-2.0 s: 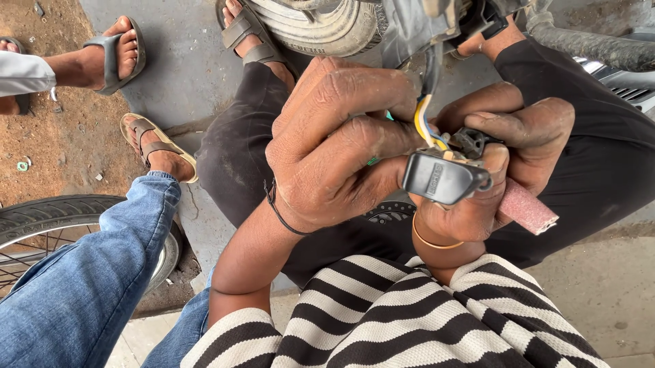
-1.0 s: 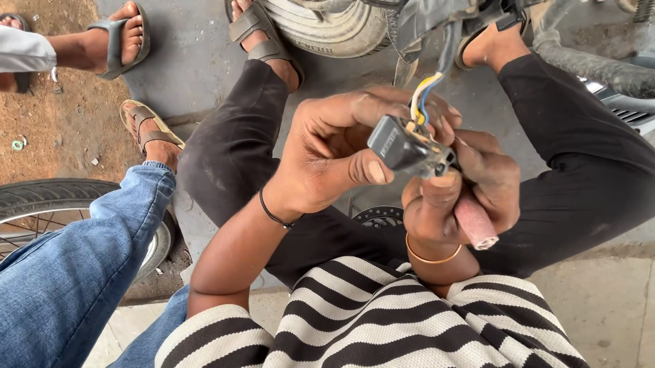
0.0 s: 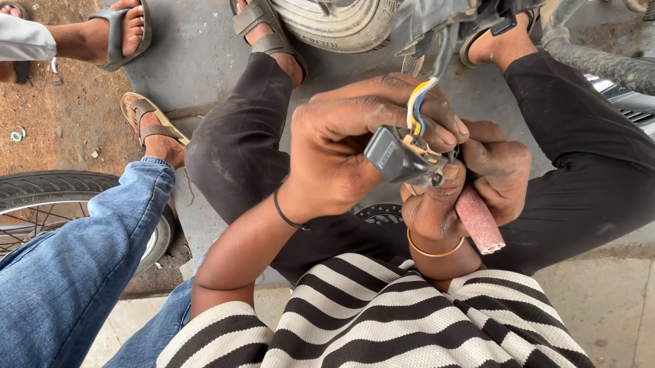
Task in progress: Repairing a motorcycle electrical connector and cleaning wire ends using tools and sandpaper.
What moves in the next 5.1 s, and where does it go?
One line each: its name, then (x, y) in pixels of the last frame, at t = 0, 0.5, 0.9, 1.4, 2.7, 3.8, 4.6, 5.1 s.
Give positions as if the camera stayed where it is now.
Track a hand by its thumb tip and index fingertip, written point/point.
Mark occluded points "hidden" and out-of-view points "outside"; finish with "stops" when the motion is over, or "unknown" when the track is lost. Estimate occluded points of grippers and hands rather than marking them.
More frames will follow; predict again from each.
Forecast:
black wired motorcycle switch connector: (407, 158) (409, 145) (398, 117) (396, 92) (370, 67) (346, 56) (358, 53) (368, 76)
pink sandpaper roll: (478, 220) (470, 220) (474, 208) (468, 203) hidden (353, 154) stops
left hand: (434, 158)/(445, 137) (424, 148)/(430, 137) (399, 159)/(411, 119) (373, 126)/(409, 96) (391, 136)/(357, 83) (340, 107)/(359, 88) (354, 117)/(362, 69) (365, 123)/(361, 98)
right hand: (450, 159)/(444, 170) (439, 168)/(441, 176) (428, 175)/(455, 140) (408, 160)/(447, 130) (356, 141)/(353, 124) (440, 157)/(446, 142) (441, 156)/(451, 126) (434, 143)/(449, 127)

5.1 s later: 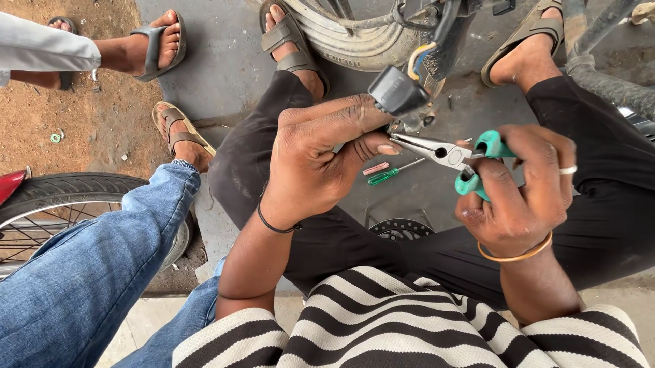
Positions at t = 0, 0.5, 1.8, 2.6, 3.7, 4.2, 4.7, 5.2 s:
black wired motorcycle switch connector: (399, 96) (397, 91) (368, 94) (374, 118) (380, 129) (382, 117) (390, 144) (394, 155)
left hand: (394, 141)/(392, 117) (394, 140)/(394, 117) (387, 175)/(385, 92) (378, 146)/(382, 124) (389, 155)/(385, 123) (394, 147)/(386, 125) (403, 168)/(388, 135) (408, 177)/(392, 143)
right hand: (460, 162)/(477, 146) (457, 167)/(475, 150) (400, 141)/(409, 129) (405, 141)/(421, 110) (390, 152)/(418, 156) (400, 150)/(412, 143) (411, 168)/(423, 177) (433, 179)/(425, 170)

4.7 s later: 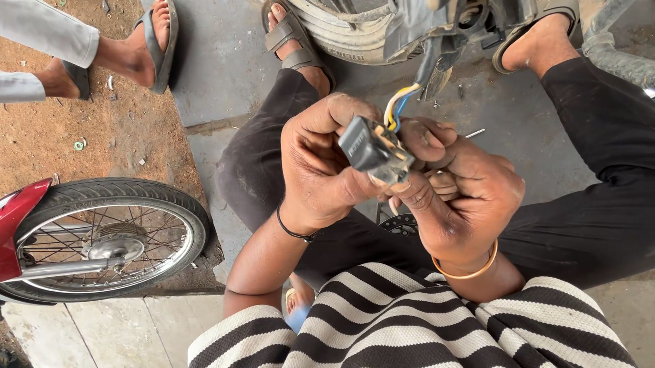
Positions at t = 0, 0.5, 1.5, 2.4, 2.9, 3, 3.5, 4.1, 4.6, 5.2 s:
black wired motorcycle switch connector: (376, 150) (378, 163) (383, 134) (387, 106) (402, 81) (392, 82) (391, 74) (385, 60) (388, 57) (361, 69)
left hand: (386, 176)/(373, 142) (389, 185)/(376, 151) (389, 167)/(385, 144) (356, 131)/(376, 106) (402, 104)/(384, 66) (389, 96)/(373, 63) (377, 92)/(362, 67) (368, 82)/(354, 43) (366, 72)/(367, 43) (327, 82)/(348, 55)
right hand: (397, 174)/(413, 181) (416, 185)/(413, 175) (434, 162)/(441, 153) (404, 145)/(434, 148) (420, 133)/(445, 127) (426, 134)/(450, 130) (478, 115)/(500, 119) (552, 137)/(560, 146) (570, 128)/(572, 151) (532, 124)/(542, 144)

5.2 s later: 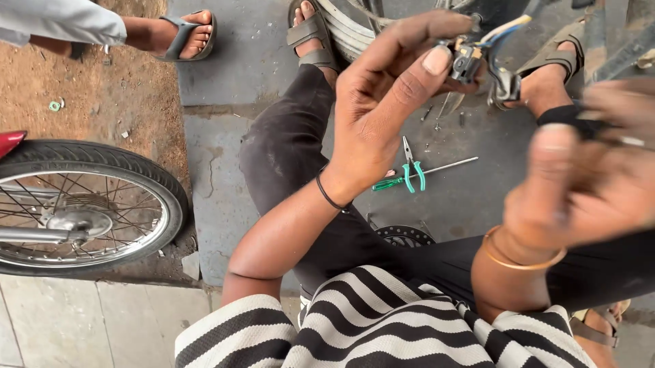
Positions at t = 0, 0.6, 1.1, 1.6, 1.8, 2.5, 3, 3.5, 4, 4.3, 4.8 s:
black wired motorcycle switch connector: (461, 58) (457, 91) (452, 65) (439, 68) (453, 81) (470, 102) (475, 118) (460, 131) (463, 124) (466, 141) (462, 150)
left hand: (426, 64)/(446, 44) (437, 102)/(454, 74) (435, 85)/(450, 38) (432, 90)/(438, 46) (434, 100)/(452, 67) (450, 104)/(479, 76) (463, 148)/(470, 99) (448, 150)/(463, 100) (462, 138)/(468, 106) (463, 152)/(474, 114) (456, 151)/(464, 122)
right hand: (574, 144)/(576, 164) (473, 150)/(559, 99) (445, 124)/(471, 111) (421, 157)/(433, 149) (526, 203)/(578, 178) (464, 129)/(511, 106) (499, 158)/(554, 130) (458, 162)/(476, 85) (495, 122)/(490, 103) (517, 147)/(490, 124) (502, 167)/(486, 142)

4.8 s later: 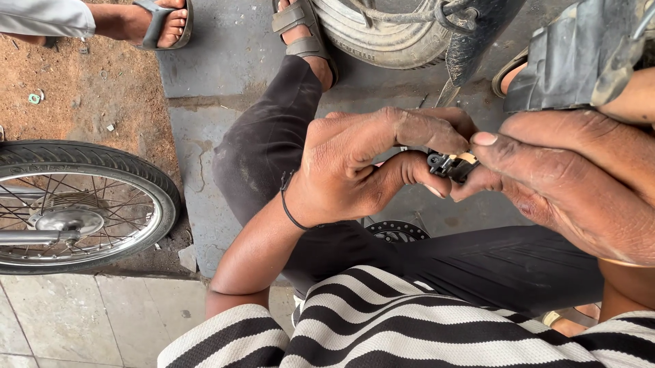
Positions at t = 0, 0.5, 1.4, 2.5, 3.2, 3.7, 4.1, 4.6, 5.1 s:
black wired motorcycle switch connector: (452, 166) (453, 159) (452, 149) (449, 107) (467, 101) (466, 125) (463, 121) (465, 108) (456, 109)
left hand: (446, 166)/(454, 140) (440, 159)/(453, 134) (440, 151)/(447, 123) (422, 102)/(449, 72) (458, 109)/(473, 52) (442, 124)/(474, 80) (442, 121)/(482, 69) (430, 131)/(472, 69) (442, 121)/(463, 67)
right hand: (496, 183)/(479, 156) (483, 166)/(477, 143) (499, 164)/(490, 123) (478, 108)/(487, 88) (492, 104)/(491, 86) (484, 124)/(486, 104) (487, 130)/(490, 110) (499, 116)/(489, 91) (484, 108)/(478, 85)

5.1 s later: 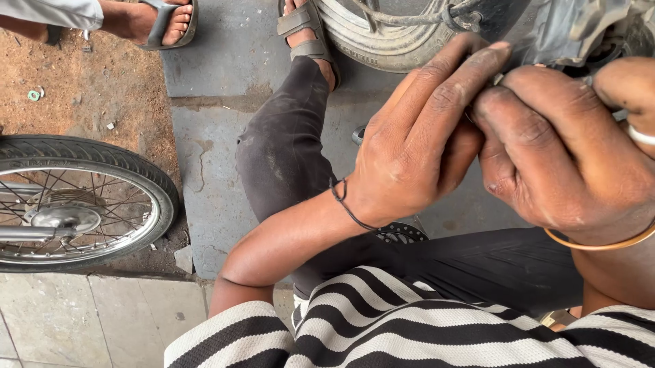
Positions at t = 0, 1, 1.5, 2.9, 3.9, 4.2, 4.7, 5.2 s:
black wired motorcycle switch connector: (471, 101) (453, 102) hidden (480, 74) (477, 65) (464, 56) (473, 71) (478, 94)
teal-handled needle-nose pliers: (421, 169) (421, 169) hidden (552, 153) (542, 150) (530, 145) (533, 145) (494, 187)
left hand: (455, 114)/(481, 59) (429, 110)/(460, 79) (461, 104)/(464, 114) (465, 78)/(486, 60) (476, 79)/(483, 65) (460, 76)/(466, 59) (460, 83)/(472, 55) (472, 117)/(488, 76)
right hand: (497, 101)/(493, 78) (480, 111)/(479, 96) (400, 149)/(406, 136) (563, 186)/(572, 158) (546, 198)/(569, 153) (533, 185)/(559, 153) (540, 180)/(552, 155) (504, 241)/(474, 236)

